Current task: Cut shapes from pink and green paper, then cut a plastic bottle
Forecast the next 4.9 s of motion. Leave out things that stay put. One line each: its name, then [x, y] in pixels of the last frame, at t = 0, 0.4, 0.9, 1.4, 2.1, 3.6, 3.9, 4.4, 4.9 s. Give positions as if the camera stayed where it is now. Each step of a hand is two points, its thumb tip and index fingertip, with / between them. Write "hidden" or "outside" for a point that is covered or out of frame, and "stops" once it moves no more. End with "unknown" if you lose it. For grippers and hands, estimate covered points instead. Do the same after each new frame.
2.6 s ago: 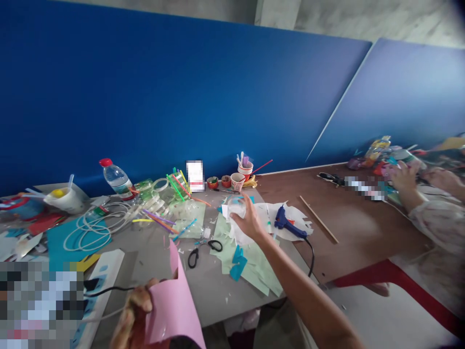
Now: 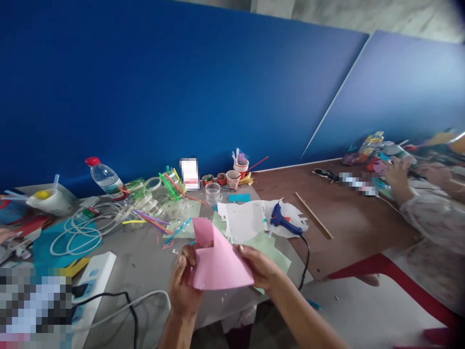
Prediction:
pink paper sheet: [218, 262] [222, 237] [180, 220] [165, 228] [172, 295] [201, 243] [219, 214] [229, 205] [234, 202]
black-handled scissors: [197, 248] [197, 248] [197, 248] [197, 248] [210, 264] [233, 239] [243, 218] [253, 211] [260, 211]
clear plastic bottle with white cap: hidden hidden hidden hidden hidden [201, 287] [201, 287] [186, 272] [176, 242]
left hand: [185, 255]/[191, 267] [191, 241]/[198, 237] [173, 230]/[168, 229] [170, 252]/[165, 252] [186, 274]/[191, 264] [199, 234]/[197, 234] [206, 241]/[206, 234] [191, 278]/[175, 254] [172, 244]/[174, 242]
right hand: [237, 247]/[219, 254] [237, 221]/[230, 206] [226, 210]/[221, 199] [214, 249]/[208, 246] [227, 254]/[222, 258] [230, 250]/[228, 216] [234, 224]/[237, 216] [242, 218]/[248, 214] [247, 215]/[253, 211]

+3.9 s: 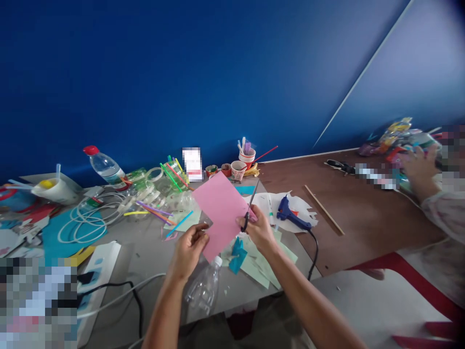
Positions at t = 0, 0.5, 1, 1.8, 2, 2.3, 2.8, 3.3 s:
pink paper sheet: [222, 208] [232, 198] [238, 196] [242, 193] [240, 193] [233, 190] [222, 189] [216, 193]
black-handled scissors: [248, 213] [259, 207] [266, 207] [272, 203] [270, 201] [261, 199] [248, 199] [239, 200]
clear plastic bottle with white cap: [204, 288] [186, 269] [177, 236] [175, 193] stops
left hand: [208, 236]/[208, 228] [192, 273]/[176, 248] [173, 238]/[175, 235] [175, 188]/[173, 178] [174, 189]/[175, 178] [171, 199]/[167, 189] [204, 216]/[205, 210] [206, 214]/[205, 212]
right hand: [237, 219]/[241, 210] [246, 212]/[252, 208] [251, 210]/[258, 206] [255, 205]/[262, 204] [253, 204]/[260, 204] [247, 203]/[254, 201] [235, 201]/[241, 197] [228, 205]/[232, 200]

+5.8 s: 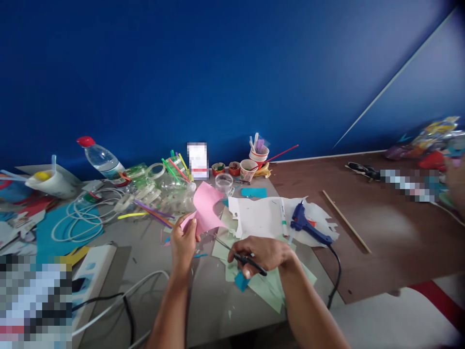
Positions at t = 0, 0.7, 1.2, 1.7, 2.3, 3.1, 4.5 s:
black-handled scissors: [240, 256] [228, 248] [225, 244] stops
right hand: [242, 286]/[228, 265] [221, 264]/[217, 250] [219, 261]/[213, 248] [215, 256]/[212, 249] [212, 256]/[214, 249] [214, 253]/[216, 249] [215, 249]/[218, 250]

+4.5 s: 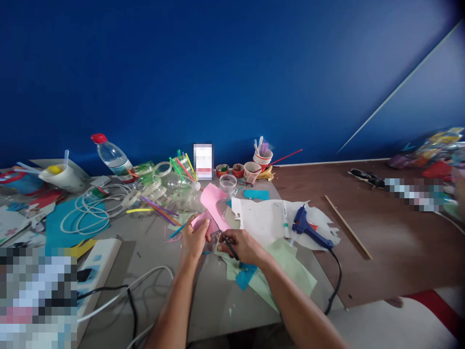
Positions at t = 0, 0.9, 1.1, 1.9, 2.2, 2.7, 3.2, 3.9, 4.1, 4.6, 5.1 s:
pink paper sheet: [211, 206] [211, 207] [212, 207] [225, 221] [228, 228] [224, 223] [217, 221] [213, 219] stops
black-handled scissors: [226, 241] [228, 240] [229, 234] [250, 219] [252, 216] [254, 213] [247, 216] [225, 237] [223, 237] [219, 234] [219, 233]
left hand: [209, 218]/[207, 218] [209, 218]/[207, 218] [205, 216]/[204, 218] [223, 226]/[229, 226] [224, 227]/[225, 221] [188, 231]/[203, 218] [235, 234]/[231, 234] [208, 219]/[200, 221] stops
right hand: [217, 247]/[221, 248] [218, 247]/[224, 249] [225, 243]/[223, 242] [236, 223]/[238, 211] [240, 222]/[241, 210] [245, 219]/[243, 209] [236, 222]/[237, 212] [218, 243]/[217, 231] [216, 245]/[216, 234] [214, 247]/[215, 236] [213, 246]/[216, 239]

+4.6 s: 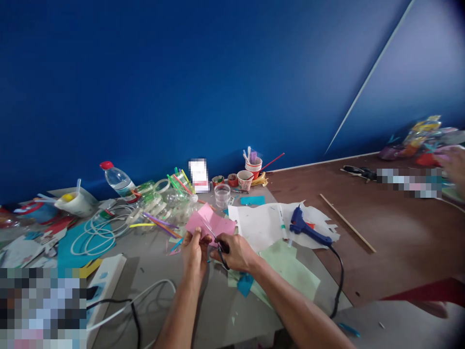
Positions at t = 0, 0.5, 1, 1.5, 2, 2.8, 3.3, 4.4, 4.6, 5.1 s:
right hand: [213, 255]/[214, 244] [212, 253]/[215, 246] [213, 252]/[216, 248] [213, 251]/[218, 251] [215, 251]/[221, 252] [214, 251]/[221, 252] [215, 251]/[220, 252] [214, 247]/[219, 248] stops

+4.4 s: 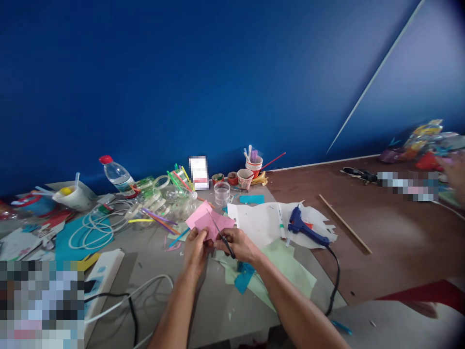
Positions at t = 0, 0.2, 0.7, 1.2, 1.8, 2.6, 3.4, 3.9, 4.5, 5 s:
black-handled scissors: [222, 238] [222, 236] [223, 235] [222, 236] [219, 247] [219, 246] [219, 248] [218, 247] [219, 245] [222, 244]
left hand: [211, 227]/[206, 229] [213, 227]/[209, 230] [211, 226]/[208, 226] [205, 224]/[200, 228] [186, 222]/[182, 227] [191, 221]/[189, 229] [190, 220]/[190, 228] [190, 221]/[189, 229] [199, 222]/[195, 230] [206, 223]/[202, 232]
right hand: [213, 244]/[218, 246] [213, 243]/[219, 244] [214, 241]/[219, 243] [214, 242]/[219, 244] [214, 256]/[219, 255] [213, 256]/[218, 255] [214, 258]/[220, 258] [214, 258]/[220, 258] [214, 255]/[218, 254] [212, 252]/[220, 251]

